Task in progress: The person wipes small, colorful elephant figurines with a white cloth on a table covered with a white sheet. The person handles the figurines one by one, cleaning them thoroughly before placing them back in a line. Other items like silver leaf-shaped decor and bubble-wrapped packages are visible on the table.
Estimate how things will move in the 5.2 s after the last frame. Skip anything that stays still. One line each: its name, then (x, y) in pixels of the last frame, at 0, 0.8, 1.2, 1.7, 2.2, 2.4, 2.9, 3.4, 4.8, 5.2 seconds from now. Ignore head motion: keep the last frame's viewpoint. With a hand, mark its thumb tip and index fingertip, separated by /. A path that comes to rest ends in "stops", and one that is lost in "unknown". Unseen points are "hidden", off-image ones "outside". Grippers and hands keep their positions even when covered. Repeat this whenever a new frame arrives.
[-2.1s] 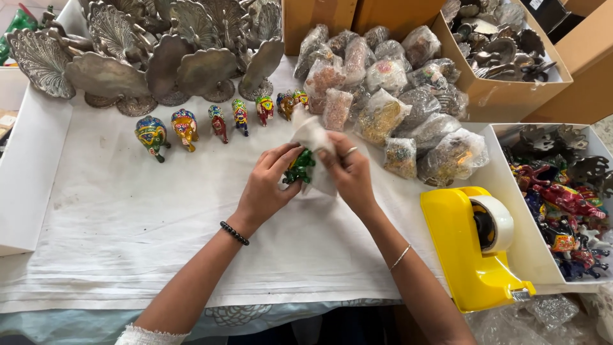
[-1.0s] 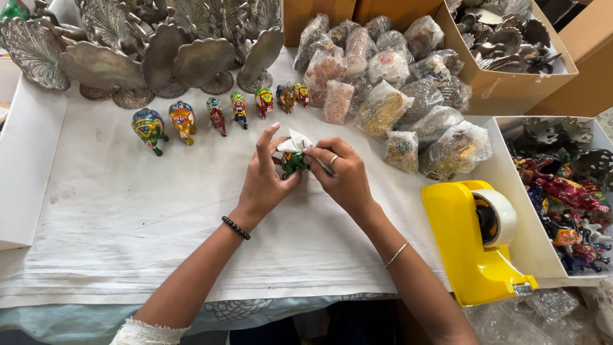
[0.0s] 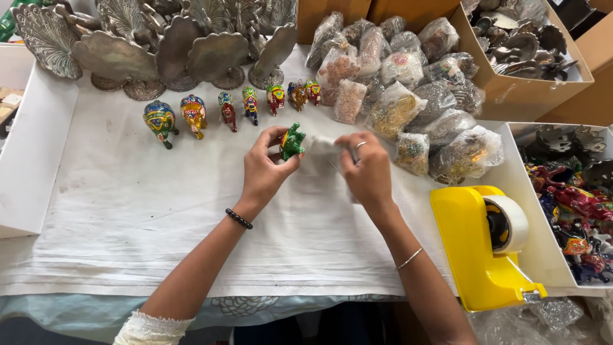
green painted elephant figurine: (291, 143) (309, 152) (307, 152) (302, 144) (305, 146) (306, 145) (306, 147) (307, 146) (303, 146) (298, 144)
white cloth: (330, 150) (315, 134) (323, 129) (345, 133) (318, 136) (316, 132) (326, 132) (327, 132) (310, 127) (324, 132)
left hand: (302, 153)/(283, 126) (303, 151)/(309, 148) (299, 145)/(306, 151) (291, 140)/(301, 136) (301, 148)/(303, 137) (303, 148)/(301, 135) (306, 148)/(302, 136) (304, 148)/(306, 141) (306, 151)/(302, 141) (303, 149)/(295, 138)
right hand: (343, 148)/(337, 143) (329, 152)/(339, 126) (334, 157)/(322, 148) (367, 137)/(371, 126) (329, 149)/(319, 150) (322, 159)/(321, 150) (329, 154)/(327, 148) (329, 159)/(322, 153) (327, 150)/(325, 135) (319, 160)/(317, 155)

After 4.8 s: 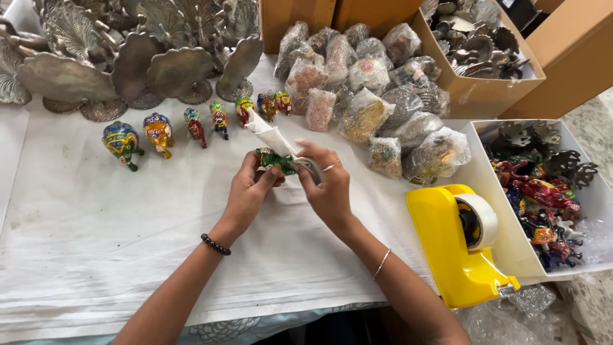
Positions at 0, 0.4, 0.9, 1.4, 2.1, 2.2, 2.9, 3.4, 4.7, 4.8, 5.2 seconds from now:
green painted elephant figurine: (275, 162) (269, 160) (262, 159) (281, 181) (272, 174) (269, 173) (265, 179) (258, 175) (252, 177) (264, 168) (273, 171)
white cloth: (279, 143) (294, 146) (299, 152) (262, 155) (256, 142) (254, 141) (248, 147) (252, 169) (272, 161) (253, 202) (263, 207)
left hand: (277, 167)/(274, 156) (274, 165)/(265, 154) (253, 151)/(263, 151) (272, 164)/(282, 166) (257, 160)/(272, 164) (255, 159)/(271, 164) (264, 157)/(269, 157) (241, 156)/(266, 161) (242, 153)/(257, 160) (252, 155)/(267, 158) (253, 154)/(284, 158)
right hand: (298, 165)/(295, 150) (291, 175)/(289, 169) (327, 166)/(319, 159) (294, 170)/(290, 160) (286, 177)/(279, 163) (285, 179)/(278, 164) (283, 187)/(274, 174) (272, 198)/(260, 187) (309, 163)/(303, 150) (295, 178)/(285, 171) (287, 191)/(274, 189)

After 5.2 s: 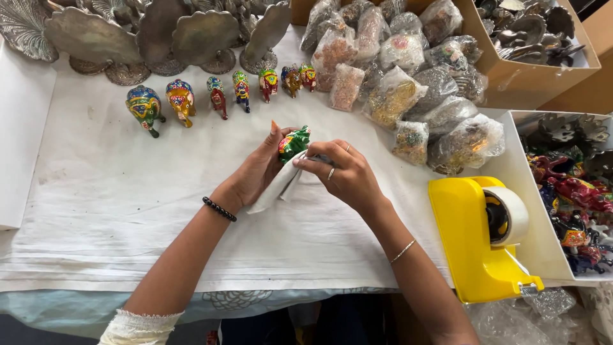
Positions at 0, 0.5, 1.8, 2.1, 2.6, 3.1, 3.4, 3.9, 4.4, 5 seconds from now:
green painted elephant figurine: (293, 145) (293, 142) (312, 148) (297, 164) (301, 156) (297, 149) (295, 146) (280, 128) (313, 152) (312, 146)
white cloth: (282, 181) (281, 181) (308, 151) (314, 154) (305, 145) (299, 139) (307, 138) (321, 115) (348, 111) (311, 126)
left hand: (274, 125)/(305, 133) (296, 154)/(298, 129) (306, 163)/(309, 129) (297, 159)/(307, 143) (298, 147)/(296, 141) (308, 162)/(302, 134) (295, 139)/(298, 118) (262, 116)/(278, 115) (296, 136)/(320, 136) (302, 147)/(310, 131)
right hand: (307, 167)/(294, 163) (315, 158)/(303, 154) (320, 151)/(316, 134) (319, 155)/(314, 139) (316, 151)/(309, 134) (319, 147)/(317, 130) (318, 145)/(314, 129) (352, 132)/(345, 120) (355, 120)/(360, 128) (298, 167)/(313, 117)

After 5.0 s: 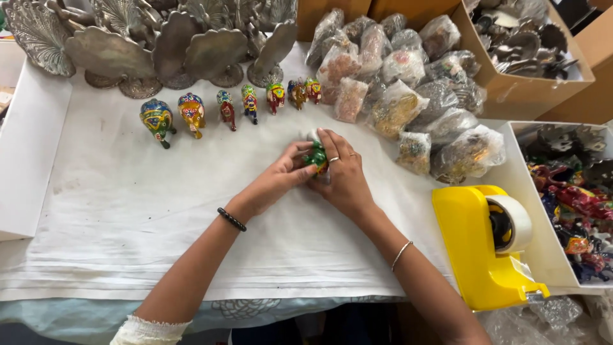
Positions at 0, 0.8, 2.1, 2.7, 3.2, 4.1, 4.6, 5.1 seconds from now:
green painted elephant figurine: (317, 158) (308, 163) (314, 188) (308, 185) (304, 185) (302, 190) (278, 158) (299, 162)
white cloth: (316, 139) (327, 154) (317, 172) (302, 164) (307, 166) (314, 178) (343, 152) (317, 163)
left hand: (308, 159)/(315, 144) (309, 160)/(306, 148) (312, 167)/(313, 169) (308, 162)/(304, 160) (309, 169)/(312, 168) (299, 171)/(315, 170) (268, 141)/(293, 136) (292, 150)/(301, 145)
right hand: (304, 178)/(319, 131) (319, 162)/(323, 140) (304, 205)/(315, 178) (302, 195)/(319, 175) (303, 189)/(316, 169) (301, 209)/(313, 176) (350, 146)/(340, 132) (318, 157)/(320, 143)

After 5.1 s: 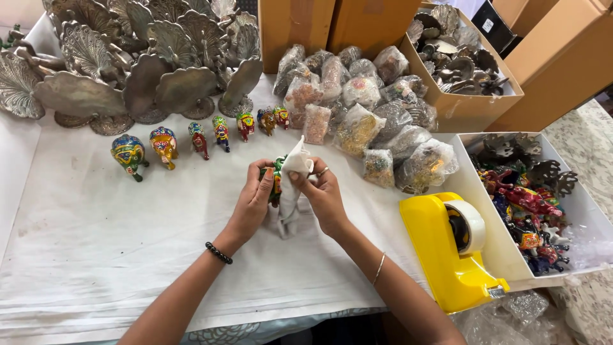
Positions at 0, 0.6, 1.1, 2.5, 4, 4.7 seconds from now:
green painted elephant figurine: (275, 182) (286, 194) (296, 205) (261, 180) (268, 177) (269, 183)
white cloth: (292, 182) (276, 222) (315, 186) (273, 175) (286, 188) (284, 174)
left hand: (268, 172)/(276, 166) (272, 176)/(277, 172) (288, 192)/(289, 192) (261, 166)/(259, 167) (273, 172)/(271, 170) (262, 166)/(268, 171)
right hand: (293, 176)/(294, 163) (267, 195)/(275, 162) (318, 154)/(316, 181) (279, 202)/(285, 189) (284, 185)/(279, 172) (279, 201)/(272, 166)

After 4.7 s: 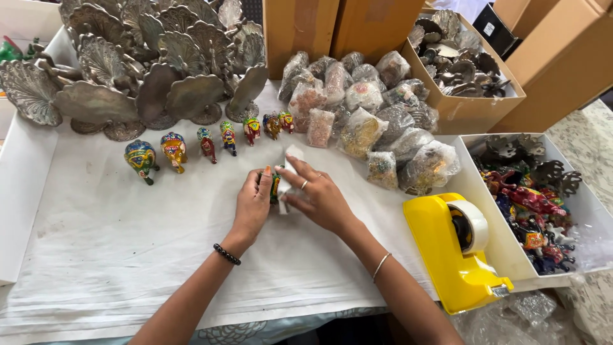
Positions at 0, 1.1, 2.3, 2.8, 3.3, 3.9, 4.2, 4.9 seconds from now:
green painted elephant figurine: (273, 186) (282, 180) hidden (311, 194) (299, 181) (286, 178) (300, 184) (293, 189)
white cloth: (287, 177) (304, 179) (290, 173) (394, 309) (335, 339) (290, 189) (315, 188) hidden
left hand: (266, 170)/(272, 175) (271, 172)/(276, 178) (283, 181)/(289, 176) (297, 186)/(305, 184) (285, 177)/(294, 175) (278, 183)/(281, 180) (283, 182)/(290, 180) (279, 187)/(286, 175)
right hand: (283, 203)/(275, 169) (327, 156)/(320, 146) (284, 194)/(274, 172) (397, 282)/(394, 273) (315, 317)/(290, 291) (296, 153)/(286, 162) (305, 151)/(298, 170) (288, 164)/(292, 177)

